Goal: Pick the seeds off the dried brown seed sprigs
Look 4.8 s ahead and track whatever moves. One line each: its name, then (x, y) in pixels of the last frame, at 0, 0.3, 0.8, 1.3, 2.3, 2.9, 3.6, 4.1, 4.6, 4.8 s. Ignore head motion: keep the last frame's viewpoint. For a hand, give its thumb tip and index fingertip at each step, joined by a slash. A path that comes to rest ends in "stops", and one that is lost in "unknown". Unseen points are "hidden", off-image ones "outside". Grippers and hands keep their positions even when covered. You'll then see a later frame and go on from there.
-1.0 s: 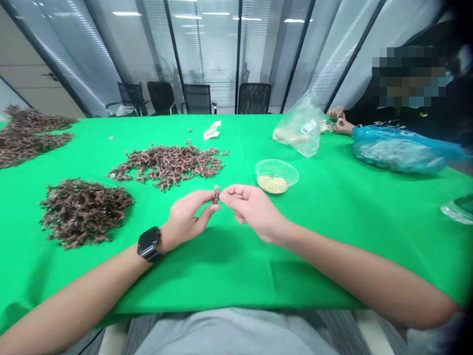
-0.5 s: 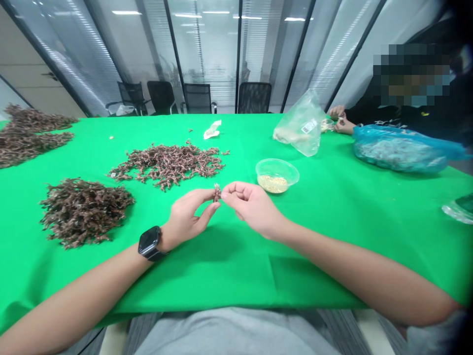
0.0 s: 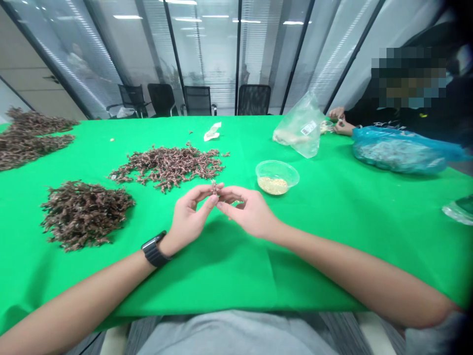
dried brown seed sprig: (215, 189) (214, 190) (217, 193) (220, 195) (223, 197) (225, 200) (223, 199) stops
left hand: (218, 199)/(219, 191) (219, 199)/(217, 194) (222, 200)/(222, 201) (226, 205)/(224, 194) (228, 204)/(228, 192) (224, 212)/(229, 195) (223, 211)/(226, 191) (223, 209)/(227, 194) (222, 202)/(228, 196) (224, 201)/(233, 201)
right hand: (218, 204)/(214, 197) (221, 204)/(214, 199) (226, 199)/(225, 196) (226, 200)/(222, 199) (230, 202)/(224, 202) (225, 199)/(231, 204) (224, 197)/(233, 201) (227, 199)/(227, 201) (225, 194)/(227, 197) (226, 200)/(225, 203)

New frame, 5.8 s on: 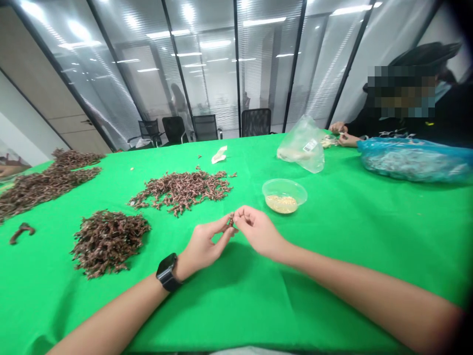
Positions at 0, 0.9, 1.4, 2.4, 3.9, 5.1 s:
left hand: (232, 233)/(237, 215) (233, 233)/(236, 216) (232, 224)/(239, 221) (233, 225)/(239, 220) (235, 224)/(237, 229) (238, 228)/(236, 241)
right hand: (233, 217)/(237, 223) (233, 217)/(237, 223) (235, 221)/(236, 223) (235, 220)/(236, 222) (236, 220)/(235, 224) (236, 231)/(234, 231)

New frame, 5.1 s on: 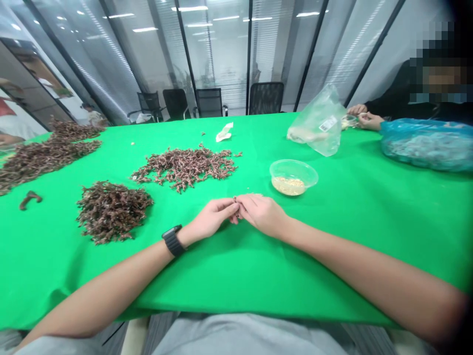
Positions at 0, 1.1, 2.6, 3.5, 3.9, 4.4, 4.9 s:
left hand: (242, 206)/(239, 219) (234, 198)/(238, 199) (234, 199)/(230, 204) (235, 202)/(232, 209) (232, 204)/(231, 210) (232, 206)/(230, 209) (234, 201)/(231, 203)
right hand: (239, 209)/(237, 210) (232, 202)/(232, 213) (228, 208)/(234, 220) (228, 209)/(236, 222) (231, 204)/(236, 217) (233, 202)/(240, 216) (231, 209)/(237, 221)

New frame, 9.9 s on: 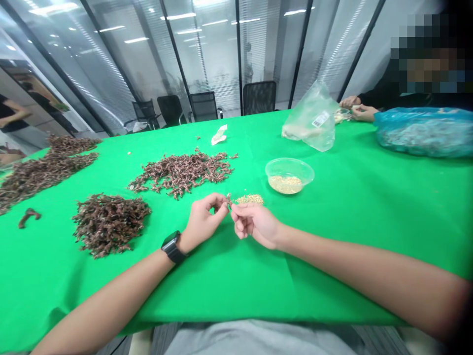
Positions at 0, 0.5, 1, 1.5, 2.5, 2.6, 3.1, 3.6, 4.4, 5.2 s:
left hand: (228, 206)/(228, 207) (230, 204)/(228, 208) (226, 197)/(227, 197) (224, 196)/(227, 193) (230, 205)/(228, 208) (229, 205)/(229, 209) (229, 206)/(230, 206) (230, 205)/(229, 210) (233, 209)/(231, 214) (234, 207)/(230, 210)
right hand: (231, 205)/(235, 219) (229, 209)/(236, 223) (225, 211)/(232, 224) (225, 211)/(229, 216) (232, 214)/(237, 220) (232, 215)/(238, 220) (232, 215)/(238, 221) (236, 211)/(240, 218) stops

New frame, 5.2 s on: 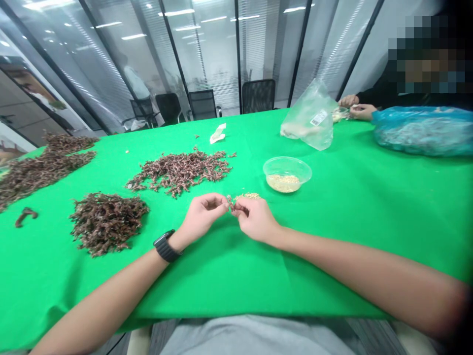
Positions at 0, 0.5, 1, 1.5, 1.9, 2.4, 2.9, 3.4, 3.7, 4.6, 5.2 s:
right hand: (235, 211)/(241, 219) (236, 209)/(241, 217) (236, 212)/(242, 219) (232, 215)/(238, 223) (233, 214)/(240, 222) (232, 220)/(238, 225) (231, 219)/(237, 226) (235, 213)/(242, 221) stops

